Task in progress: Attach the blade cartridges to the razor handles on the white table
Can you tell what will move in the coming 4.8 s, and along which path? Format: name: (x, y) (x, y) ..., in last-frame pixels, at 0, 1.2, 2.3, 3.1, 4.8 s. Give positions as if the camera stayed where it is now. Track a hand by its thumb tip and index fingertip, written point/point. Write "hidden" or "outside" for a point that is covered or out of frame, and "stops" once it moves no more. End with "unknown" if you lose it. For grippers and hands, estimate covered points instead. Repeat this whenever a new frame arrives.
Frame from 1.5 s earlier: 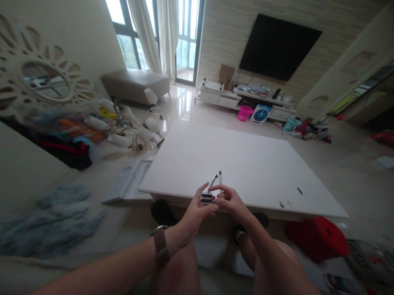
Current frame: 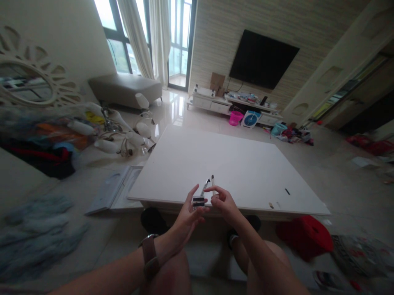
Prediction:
bunch of dark blade cartridges: (199, 202) (199, 202) (181, 179) (189, 187) (189, 189)
left hand: (201, 206)/(196, 187) (189, 192)/(198, 189) (174, 175)/(182, 174) (182, 181)/(190, 180) (196, 190)/(195, 186)
right hand: (209, 198)/(205, 192) (221, 187)/(211, 188) outside outside/(151, 280) unknown

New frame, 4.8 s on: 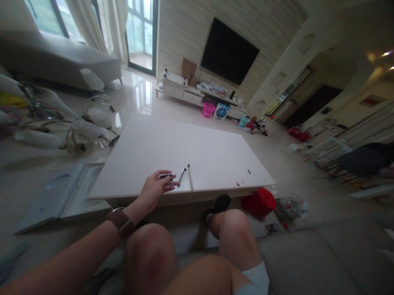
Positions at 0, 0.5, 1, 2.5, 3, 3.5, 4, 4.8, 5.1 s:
bunch of dark blade cartridges: (166, 177) (165, 178) (161, 176) (154, 172) (144, 169) (149, 170) (167, 188) stops
single dark blade cartridge: (249, 171) (249, 171) (249, 171) (249, 171) (244, 168) (238, 165) (177, 171) stops
left hand: (172, 177)/(171, 173) (173, 177)/(171, 173) (162, 173)/(162, 170) (154, 171)/(154, 168) (142, 167)/(145, 165) (147, 167)/(151, 167) (166, 185)/(169, 184) stops

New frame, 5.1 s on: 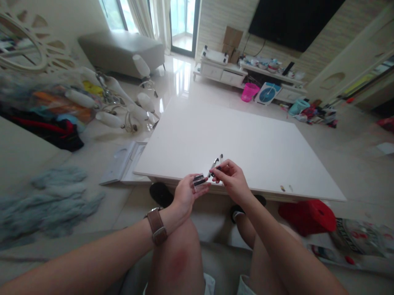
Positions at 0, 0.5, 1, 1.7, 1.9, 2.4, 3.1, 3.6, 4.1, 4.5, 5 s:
left hand: (197, 177)/(201, 175) (198, 177)/(201, 176) (199, 177)/(203, 174) (206, 188)/(205, 177) (207, 189)/(205, 177) (208, 189)/(206, 177) (199, 178)/(201, 178) stops
right hand: (214, 171)/(219, 171) (205, 183)/(204, 183) (205, 187)/(202, 188) (208, 180)/(202, 177) (209, 180)/(203, 178) (209, 179)/(203, 178) (209, 178)/(206, 175) (204, 187)/(201, 170) stops

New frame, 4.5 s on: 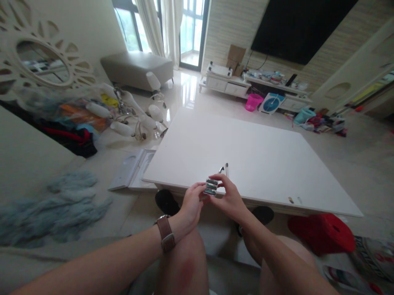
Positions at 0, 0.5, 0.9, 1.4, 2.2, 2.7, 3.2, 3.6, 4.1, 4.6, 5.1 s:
right hand: (210, 194)/(210, 179) (209, 195)/(208, 180) (206, 194)/(209, 181) (206, 195)/(208, 182) (206, 197)/(206, 181) (207, 196)/(209, 181) (213, 189)/(208, 184) (212, 188)/(210, 189) (212, 189)/(210, 190) (212, 189)/(211, 190) (212, 188)/(212, 187)

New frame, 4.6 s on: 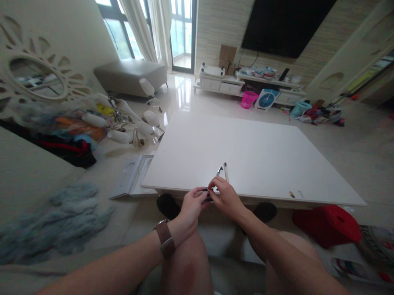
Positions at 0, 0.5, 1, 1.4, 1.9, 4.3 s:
bunch of dark blade cartridges: (208, 195) (209, 194) (209, 195) (208, 196) (205, 188) (165, 162)
left hand: (209, 192)/(208, 190) (211, 191)/(209, 189) (210, 192)/(209, 190) (209, 192)/(208, 190) (206, 189)/(206, 187) outside/(227, 282)
right hand: (211, 190)/(209, 191) (211, 189)/(211, 188) (209, 188)/(208, 190) (209, 189)/(207, 191) (206, 195)/(203, 187) (227, 176)/(225, 174)

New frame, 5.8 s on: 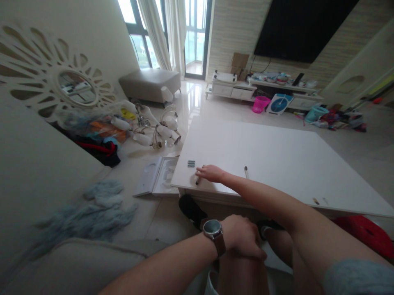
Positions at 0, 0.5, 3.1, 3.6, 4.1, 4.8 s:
slim cream toothbrush-like handle: (247, 174) (249, 180) (209, 174) stops
left hand: (271, 259)/(257, 251) (267, 257)/(259, 249) (269, 260)/(258, 250) (259, 243)/(238, 231) (243, 229)/(233, 232) (236, 222)/(228, 222)
right hand: (203, 174)/(200, 174) (249, 180)/(251, 181) (249, 194)/(244, 196) unknown

